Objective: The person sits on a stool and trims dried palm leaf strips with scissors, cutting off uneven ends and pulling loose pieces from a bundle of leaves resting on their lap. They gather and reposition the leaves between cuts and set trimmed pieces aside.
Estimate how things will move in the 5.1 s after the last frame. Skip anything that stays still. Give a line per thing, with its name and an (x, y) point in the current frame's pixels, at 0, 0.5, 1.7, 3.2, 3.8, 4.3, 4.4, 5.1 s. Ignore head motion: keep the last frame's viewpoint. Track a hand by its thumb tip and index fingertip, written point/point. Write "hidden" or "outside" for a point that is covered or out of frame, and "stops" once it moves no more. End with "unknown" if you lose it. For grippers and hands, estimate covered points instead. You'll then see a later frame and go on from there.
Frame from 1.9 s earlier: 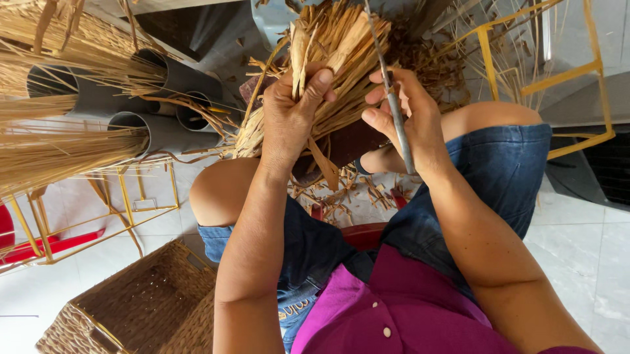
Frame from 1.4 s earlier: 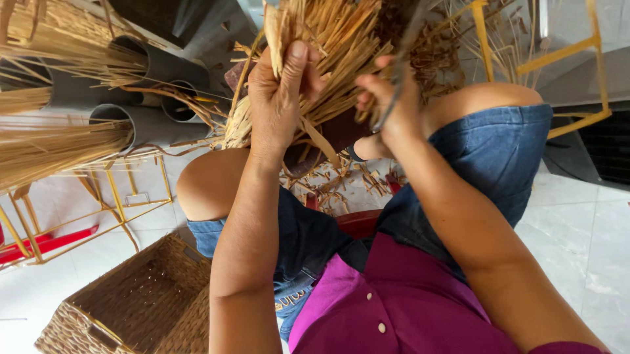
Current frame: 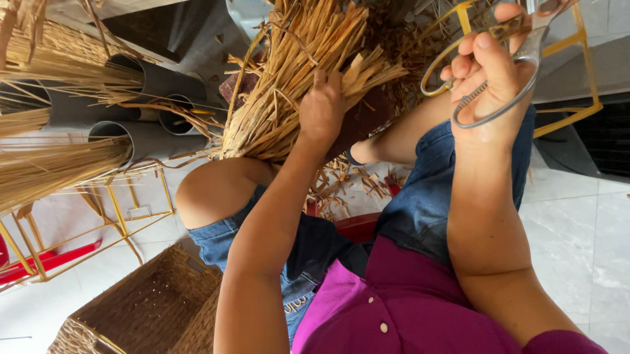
large metal scissors: (517, 39) (465, 43) (360, 75) (505, 37) (469, 44) (402, 64) (376, 65) (367, 83)
handful of dried palm leaf strips: (345, 87) (315, 77) (304, 79) (342, 90) (326, 92) (313, 76) (309, 75) (314, 78)
left hand: (338, 93)/(334, 85) (333, 87)/(333, 83) (332, 78)/(333, 70) (334, 92)/(329, 88) (355, 104)/(354, 89) (337, 79)/(339, 70) (332, 76)/(335, 68) (332, 82)/(342, 77)
right hand: (483, 43)/(499, 19) (417, 63)/(442, 23) (332, 109)/(359, 66) (479, 40)/(474, 35) (403, 70)/(437, 34) (361, 96)/(387, 49) (346, 105)/(372, 55) (340, 117)/(354, 78)

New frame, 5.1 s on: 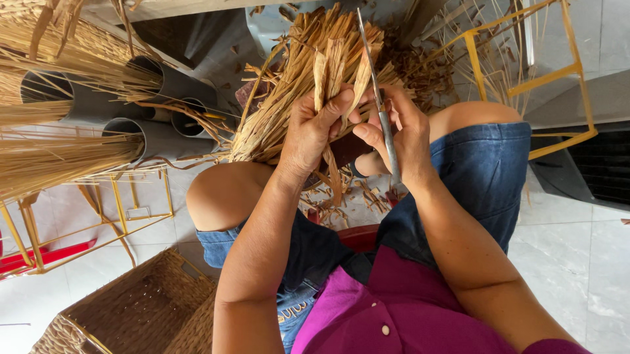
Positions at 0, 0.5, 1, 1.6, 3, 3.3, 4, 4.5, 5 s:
large metal scissors: (379, 98) (459, 83) (507, 73) (477, 71) (461, 73) (461, 72) (472, 63) (421, 78) (374, 93)
handful of dried palm leaf strips: (330, 90) (304, 78) (321, 68) (321, 74) (346, 88) (344, 94) (344, 103) (327, 90) (326, 90)
left hand: (347, 95)/(356, 92) (324, 83)/(336, 81) (344, 74)/(337, 76) (341, 84)/(335, 76) (347, 98)/(337, 96) (339, 105)/(330, 102) (365, 121)/(358, 107) (356, 95)/(350, 97) (350, 92)/(350, 95)
right hand: (352, 128)/(367, 93) (445, 86)/(435, 82) (516, 79)/(486, 75) (449, 82)/(447, 70) (440, 82)/(435, 79) (439, 79)/(433, 78) (420, 88)/(444, 49) (379, 105)/(401, 68) (346, 124)/(367, 83)

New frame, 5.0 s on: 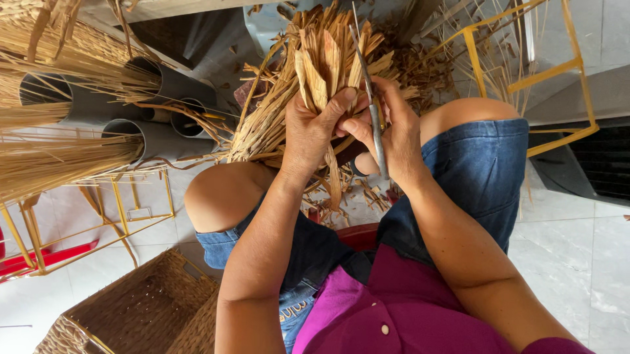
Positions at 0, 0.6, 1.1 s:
large metal scissors: (371, 93) (376, 103) (519, 91)
right hand: (343, 124)/(364, 84) (351, 120)/(361, 101) (530, 89)/(505, 83)

